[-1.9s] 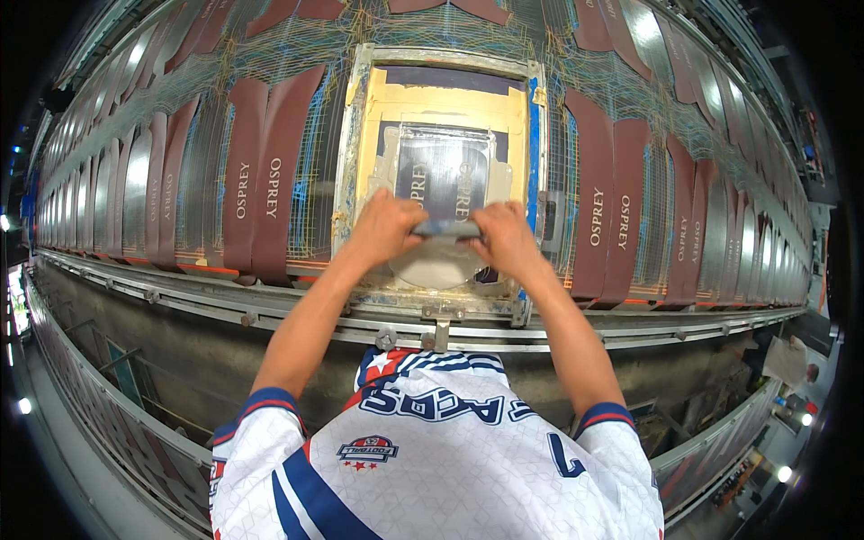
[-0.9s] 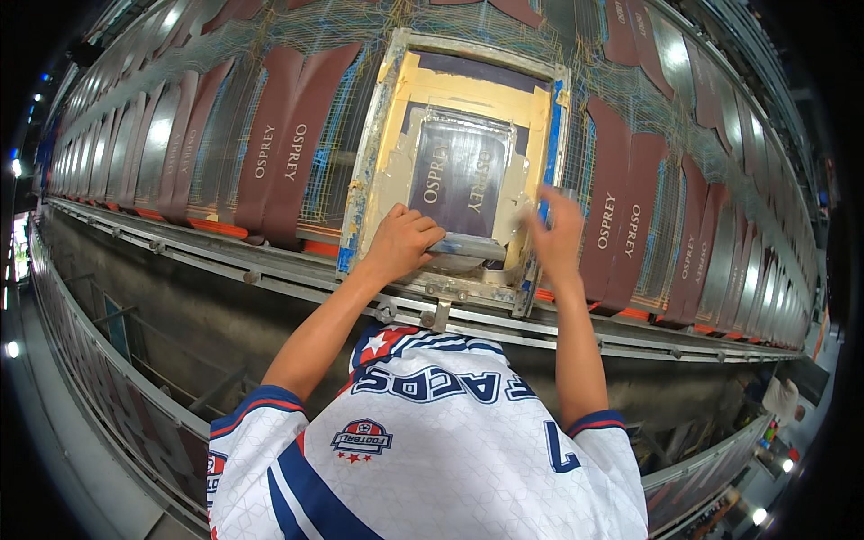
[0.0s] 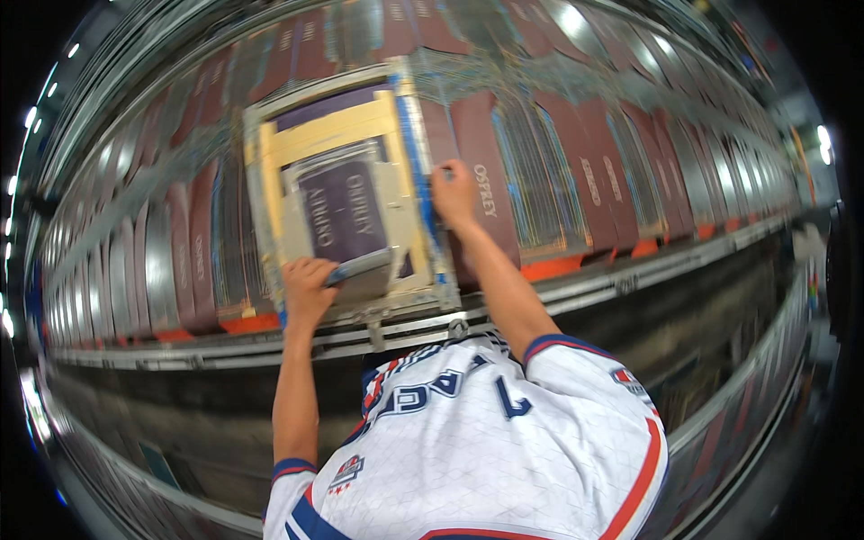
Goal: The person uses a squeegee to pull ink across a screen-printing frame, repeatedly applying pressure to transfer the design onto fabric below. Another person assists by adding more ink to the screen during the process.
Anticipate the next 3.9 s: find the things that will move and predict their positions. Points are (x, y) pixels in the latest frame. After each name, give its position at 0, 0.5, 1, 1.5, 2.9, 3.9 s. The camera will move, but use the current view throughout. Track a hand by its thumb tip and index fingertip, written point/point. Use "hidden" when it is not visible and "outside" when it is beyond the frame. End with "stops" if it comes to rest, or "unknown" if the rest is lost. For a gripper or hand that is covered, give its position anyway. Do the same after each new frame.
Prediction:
gray-handled squeegee: (354, 269) (350, 261) (355, 274) (349, 158) (353, 151) (365, 275)
left hand: (341, 282)/(339, 268) (330, 279)/(328, 263) (332, 291)/(333, 273) (333, 178)/(327, 166) (336, 170)/(333, 156) (339, 291)/(341, 271)
right hand: (440, 169)/(444, 169) (438, 175)/(443, 177) (446, 175)/(450, 176) (365, 167)/(377, 152) (376, 159)/(383, 146) (446, 190)/(463, 169)

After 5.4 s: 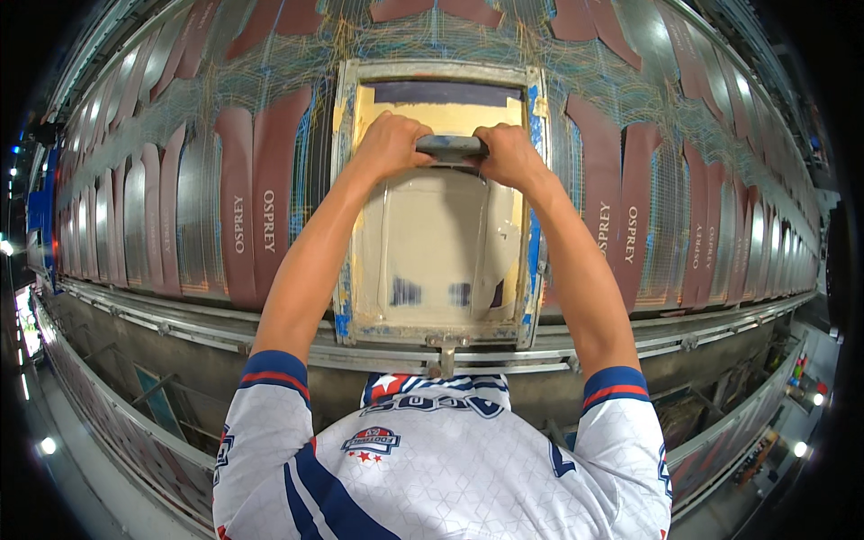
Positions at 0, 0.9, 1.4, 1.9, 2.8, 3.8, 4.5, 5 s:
gray-handled squeegee: (451, 146) (454, 290) (293, 282) (266, 280) (260, 169) (270, 186) (274, 245) (275, 276)
taped screen-printing frame: (440, 200) (443, 204) (298, 205) (275, 207) stops
left hand: (427, 162)/(425, 144) (417, 301)/(428, 283) (279, 293)/(277, 281) (250, 293)/(248, 282) (250, 185)/(247, 169) (257, 200)/(251, 188) (262, 255)/(256, 247) (264, 287)/(263, 269)
right hand: (475, 160)/(482, 148) (562, 200)/(565, 207) (406, 188)/(415, 191) (368, 189)/(380, 189) (264, 180)/(279, 158) (289, 193)/(290, 182) (300, 248)/(296, 244) (290, 288)/(276, 262)

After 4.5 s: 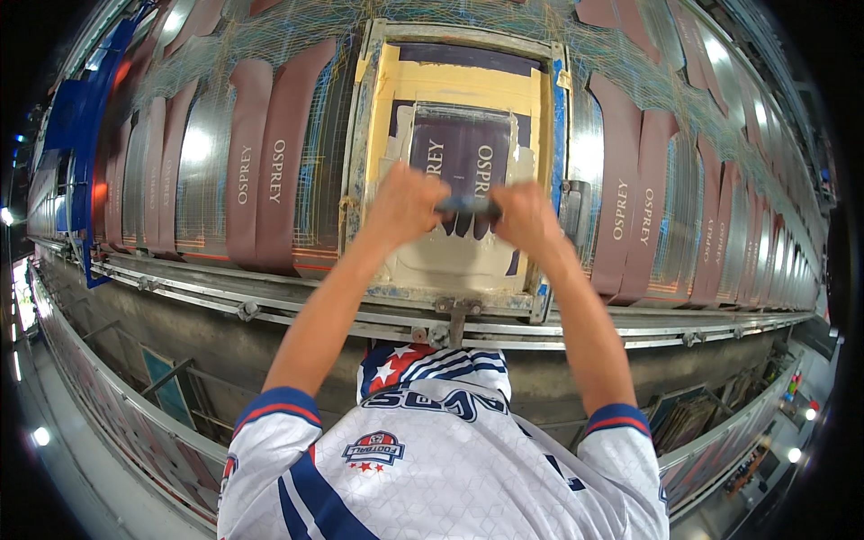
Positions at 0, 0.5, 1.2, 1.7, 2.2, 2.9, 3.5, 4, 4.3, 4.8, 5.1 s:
gray-handled squeegee: (467, 207) (474, 243) (491, 231) (508, 236) (459, 244) (455, 282) (460, 129) (460, 268) (440, 257) (427, 267) (386, 289)
taped screen-printing frame: (459, 165) (459, 165) (459, 165) (459, 165) (459, 165) (461, 156) (453, 154) (456, 166) (448, 155) (459, 155) (437, 135)
blue rail-mounted dryer unit: (81, 128) (81, 128) (81, 128) (99, 173) (87, 117) stops
left hand: (443, 217)/(438, 206) (448, 256)/(458, 234) (137, 300)/(139, 298) (114, 296)/(114, 302) (417, 278)/(413, 237) (420, 293)/(432, 277) (434, 144)/(438, 125) (421, 278)/(435, 257) (410, 266)/(419, 251) (400, 282)/(411, 260) (372, 288)/(381, 271)
right hand: (501, 215)/(501, 210) (487, 259)/(485, 227) (523, 246)/(527, 224) (530, 239)/(538, 224) (491, 260)/(493, 234) (581, 164)/(582, 173) (574, 163)/(576, 168) (569, 163)/(570, 168) (561, 169)/(559, 171) (563, 172)/(562, 179) (544, 178)/(544, 176)

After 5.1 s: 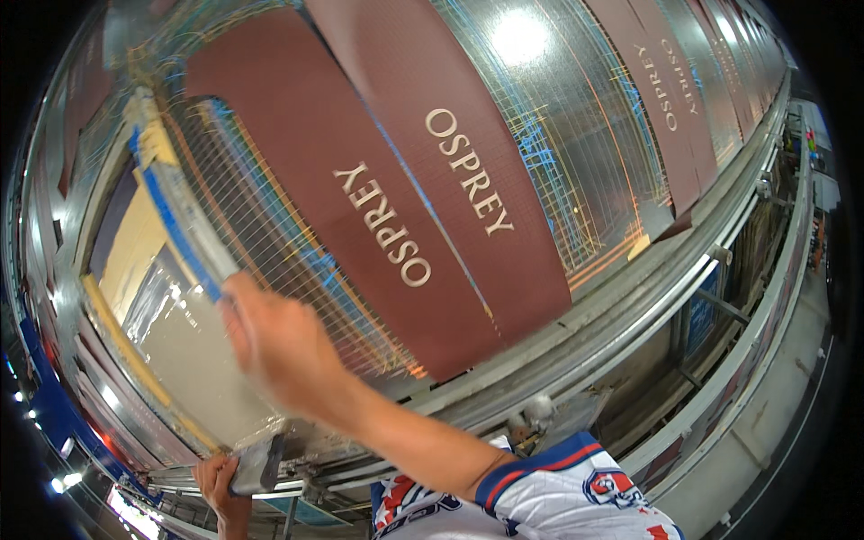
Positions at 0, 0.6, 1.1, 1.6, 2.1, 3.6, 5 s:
gray-handled squeegee: (254, 467) (244, 479) (239, 482) (240, 482) (256, 484) (271, 481) (157, 301)
taped screen-printing frame: (182, 304) (158, 296) (151, 296) (150, 296) (167, 308) (310, 256) (228, 324)
left hand: (245, 471)/(234, 462) (245, 480)/(227, 471) (238, 481)/(226, 469) (236, 479)/(226, 469) (246, 483)/(235, 472) (289, 507)/(275, 498) (159, 326)/(149, 318)
right hand: (226, 314)/(236, 298) (216, 332)/(226, 307) (210, 331)/(222, 306) (212, 332)/(224, 303) (223, 341)/(225, 303) (485, 155)/(499, 159) (175, 298)/(176, 280)

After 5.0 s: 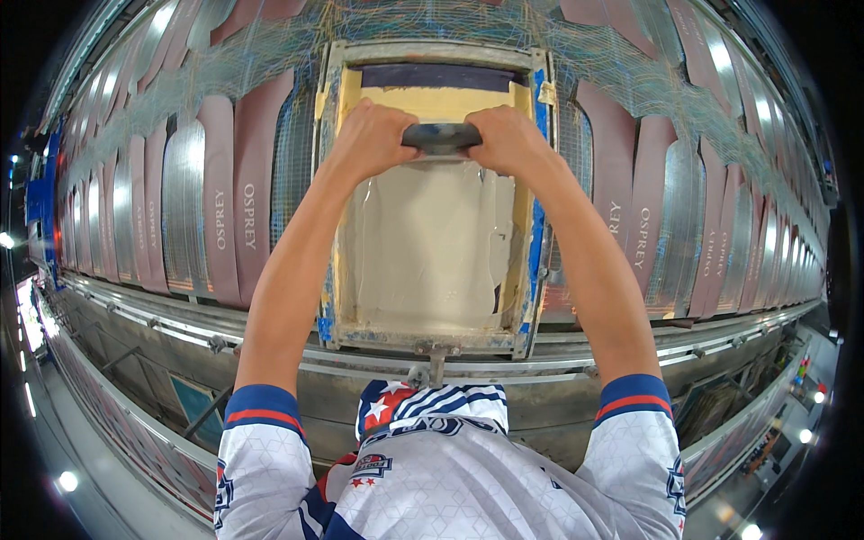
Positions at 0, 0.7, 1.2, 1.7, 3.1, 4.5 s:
gray-handled squeegee: (441, 138) (441, 266) (448, 134) (437, 308) (444, 304) (331, 281)
taped screen-printing frame: (435, 196) (435, 196) (435, 196) (435, 196) (432, 198) (343, 194)
left hand: (417, 153)/(407, 138) (409, 273)/(410, 258) (418, 153)/(416, 133) (410, 314)/(413, 304) (406, 314)/(412, 300) (316, 302)/(308, 287)
right hand: (471, 154)/(477, 144) (473, 275)/(467, 264) (472, 152)/(480, 142) (463, 316)/(460, 302) (556, 201)/(577, 192) (467, 181)/(477, 185)

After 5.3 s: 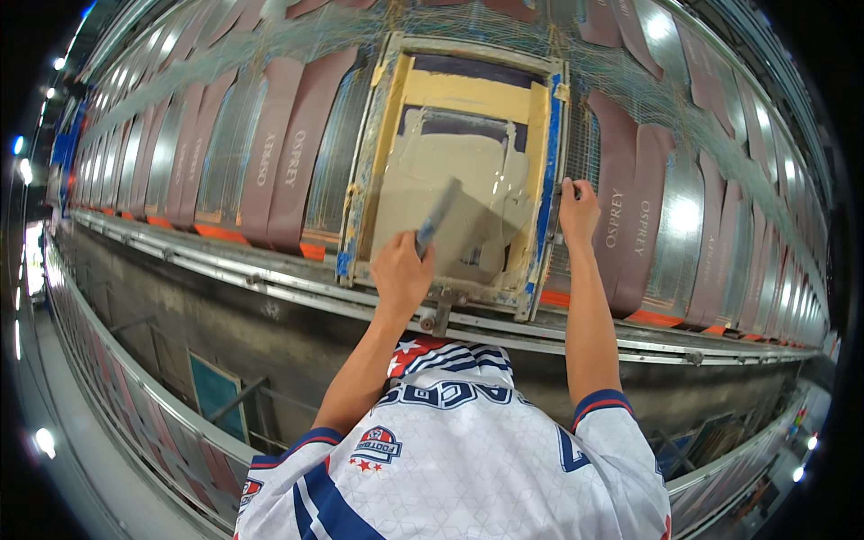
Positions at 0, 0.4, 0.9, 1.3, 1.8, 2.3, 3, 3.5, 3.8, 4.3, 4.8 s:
gray-handled squeegee: (436, 219) (480, 123) (475, 200) (475, 196) (486, 126) (465, 260) (488, 114) (470, 248) (477, 253) (357, 228) (294, 246)
taped screen-printing frame: (456, 171) (469, 170) (469, 170) (469, 170) (469, 170) (469, 170) (469, 170) (469, 170) (470, 169) (366, 149) (315, 151)
left hand: (429, 249)/(416, 239) (457, 133)/(458, 119) (454, 200)/(457, 186) (452, 197)/(455, 186) (466, 135)/(466, 123) (437, 263)/(447, 251) (468, 123)/(467, 109) (445, 245)/(450, 232) (441, 257)/(448, 239) (332, 235)/(331, 219) (280, 252)/(278, 237)
right hand: (563, 181)/(568, 188) (495, 137)/(506, 125) (496, 213)/(503, 204) (498, 213)/(504, 201) (505, 147)/(512, 139) (487, 273)/(486, 255) (508, 131)/(514, 125) (488, 259)/(491, 237) (588, 183)/(596, 189) (487, 148)/(492, 151) (413, 144)/(421, 149)

